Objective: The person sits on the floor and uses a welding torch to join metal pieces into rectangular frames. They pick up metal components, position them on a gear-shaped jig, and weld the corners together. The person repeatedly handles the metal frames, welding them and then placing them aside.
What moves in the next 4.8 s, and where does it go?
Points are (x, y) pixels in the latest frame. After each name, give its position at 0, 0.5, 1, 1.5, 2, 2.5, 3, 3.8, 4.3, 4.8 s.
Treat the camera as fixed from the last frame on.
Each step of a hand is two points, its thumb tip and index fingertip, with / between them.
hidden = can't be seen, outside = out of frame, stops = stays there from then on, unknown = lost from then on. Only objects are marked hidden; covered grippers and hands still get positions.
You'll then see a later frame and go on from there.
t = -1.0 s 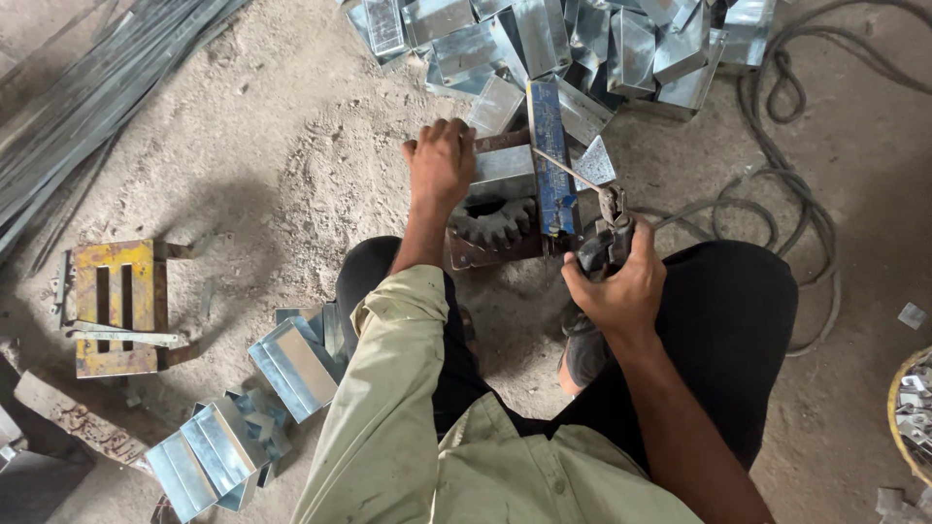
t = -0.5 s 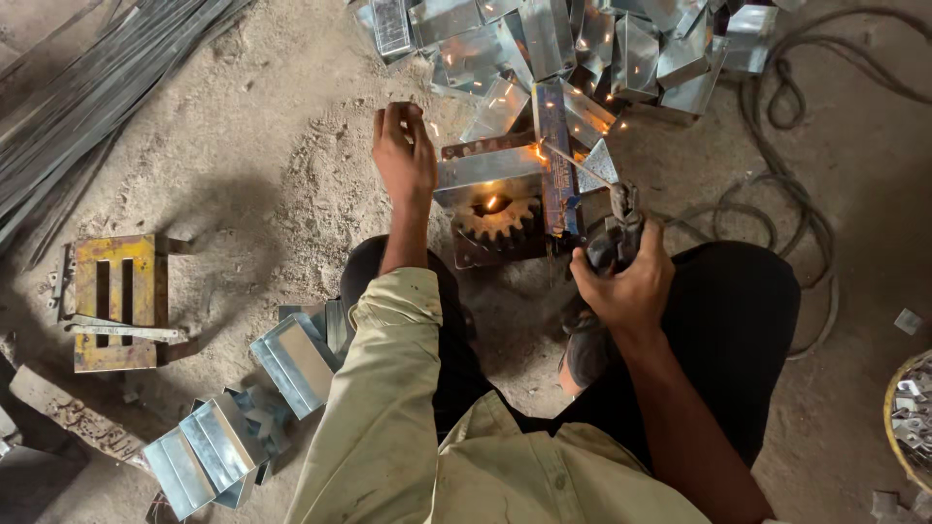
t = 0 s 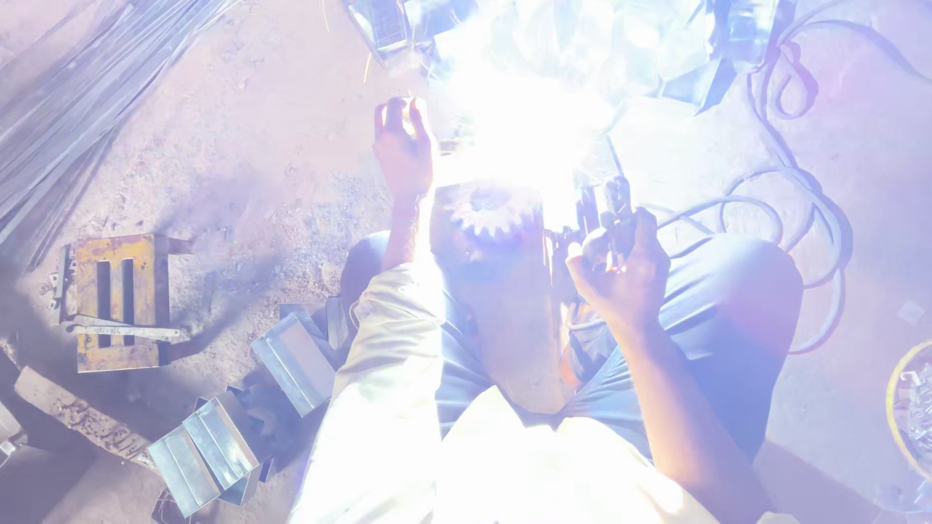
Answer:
welding electrode holder with rod: (616, 229) (633, 225) (637, 222) (628, 227) (613, 229) (616, 228) (608, 230) (611, 227) (643, 223) (641, 225)
left hand: (415, 105)/(410, 101) (372, 100)/(362, 95) (504, 174)/(483, 124) (470, 141)/(454, 134) (472, 147)/(459, 153) (409, 154)/(398, 156) (413, 156)/(401, 156) (418, 153)/(408, 153) (457, 150)/(463, 154) (492, 179)/(487, 169)
right hand: (575, 249)/(617, 218) (582, 240)/(629, 213) (585, 237)/(641, 201) (580, 244)/(632, 208) (572, 252)/(617, 213) (574, 252)/(620, 216) (570, 252)/(612, 213) (573, 247)/(609, 224) (588, 239)/(640, 211) (590, 245)/(641, 211)

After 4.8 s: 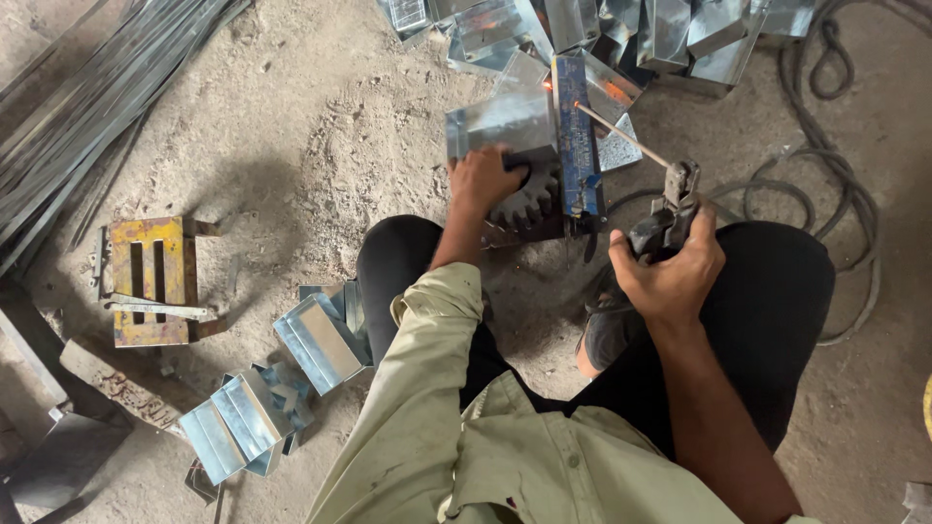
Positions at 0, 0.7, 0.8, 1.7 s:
welding electrode holder with rod: (673, 214) (667, 217) (666, 218) (653, 223)
rectangular galvanized metal frame: (501, 132) (497, 135) (505, 134) (517, 148)
left hand: (514, 160)/(509, 149) (497, 153)/(511, 135) (489, 141)/(503, 124) (493, 136)/(499, 104)

